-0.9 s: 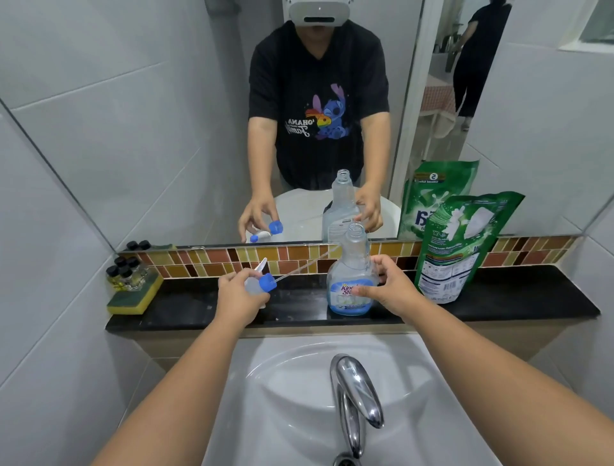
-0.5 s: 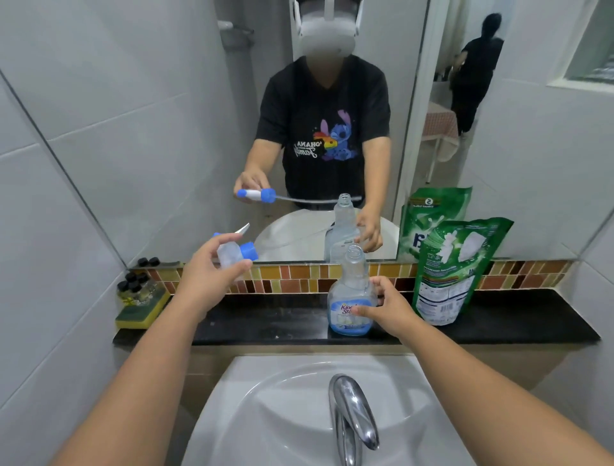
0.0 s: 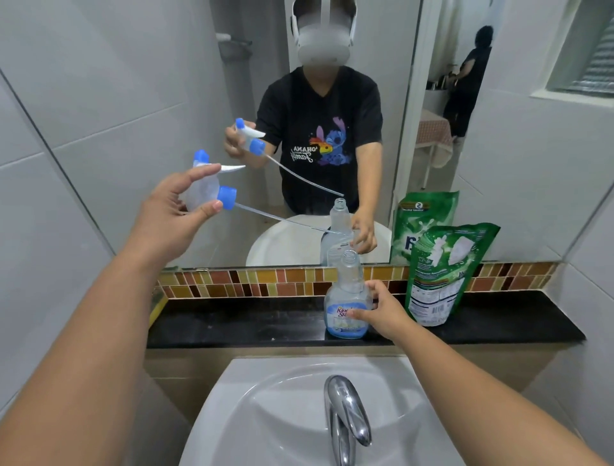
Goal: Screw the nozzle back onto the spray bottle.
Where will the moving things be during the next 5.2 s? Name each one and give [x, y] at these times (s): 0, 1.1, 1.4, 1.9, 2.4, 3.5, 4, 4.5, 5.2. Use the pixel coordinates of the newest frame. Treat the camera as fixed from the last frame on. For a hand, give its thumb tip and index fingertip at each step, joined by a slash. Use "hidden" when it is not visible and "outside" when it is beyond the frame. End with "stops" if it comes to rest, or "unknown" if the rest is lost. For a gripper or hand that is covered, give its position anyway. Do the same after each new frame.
white and blue spray nozzle: [207, 191] [294, 155] [349, 193] [361, 237] [359, 240] [348, 241] [348, 244] [352, 248] [348, 242]
left hand: [221, 203]/[219, 166] [299, 173]/[316, 137] [348, 210]/[369, 187] [356, 247]/[365, 238] [351, 247]/[366, 228] [313, 273]/[298, 239] [348, 306]/[342, 277] stops
right hand: [346, 314]/[357, 291] [347, 314]/[358, 291] [347, 315]/[358, 291] [348, 316]/[360, 293] [348, 315]/[360, 294] [368, 233]/[375, 196] [339, 241]/[334, 233] [332, 234]/[351, 226] [338, 238]/[342, 220]

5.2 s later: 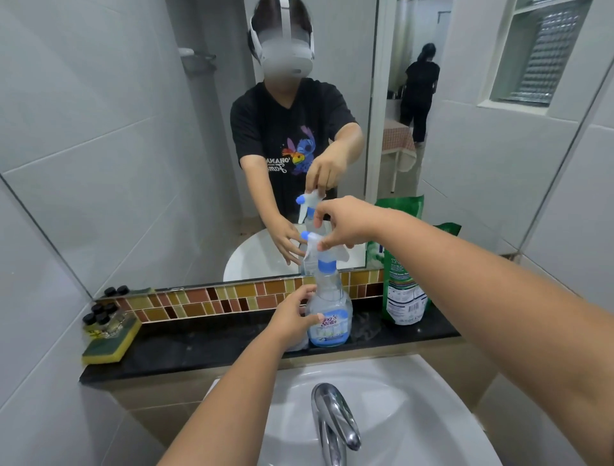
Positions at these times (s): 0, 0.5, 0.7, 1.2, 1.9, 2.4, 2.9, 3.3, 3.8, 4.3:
white and blue spray nozzle: [324, 251] [326, 254] [325, 254] [331, 256] [324, 252] [324, 255] [324, 253] [293, 226] [144, 247] [109, 258]
clear spray bottle with blue label: [329, 313] [329, 313] [329, 313] [330, 313] [332, 313] [333, 316] [336, 314] [306, 294] [159, 314] [130, 315]
left hand: [325, 315]/[323, 287] [325, 315]/[323, 286] [325, 315]/[324, 286] [324, 316]/[323, 288] [325, 315]/[319, 285] [331, 318]/[322, 289] [335, 314]/[322, 287] [306, 295]/[292, 265] [168, 316]/[157, 288] [142, 321]/[134, 295]
right hand: [314, 247]/[317, 230] [325, 250]/[317, 239] [315, 250]/[328, 242] [342, 239]/[305, 244] [322, 257]/[334, 250] [328, 272]/[333, 253] [325, 267]/[337, 249] [291, 243]/[304, 230] [147, 258]/[157, 241] [118, 254]/[121, 248]

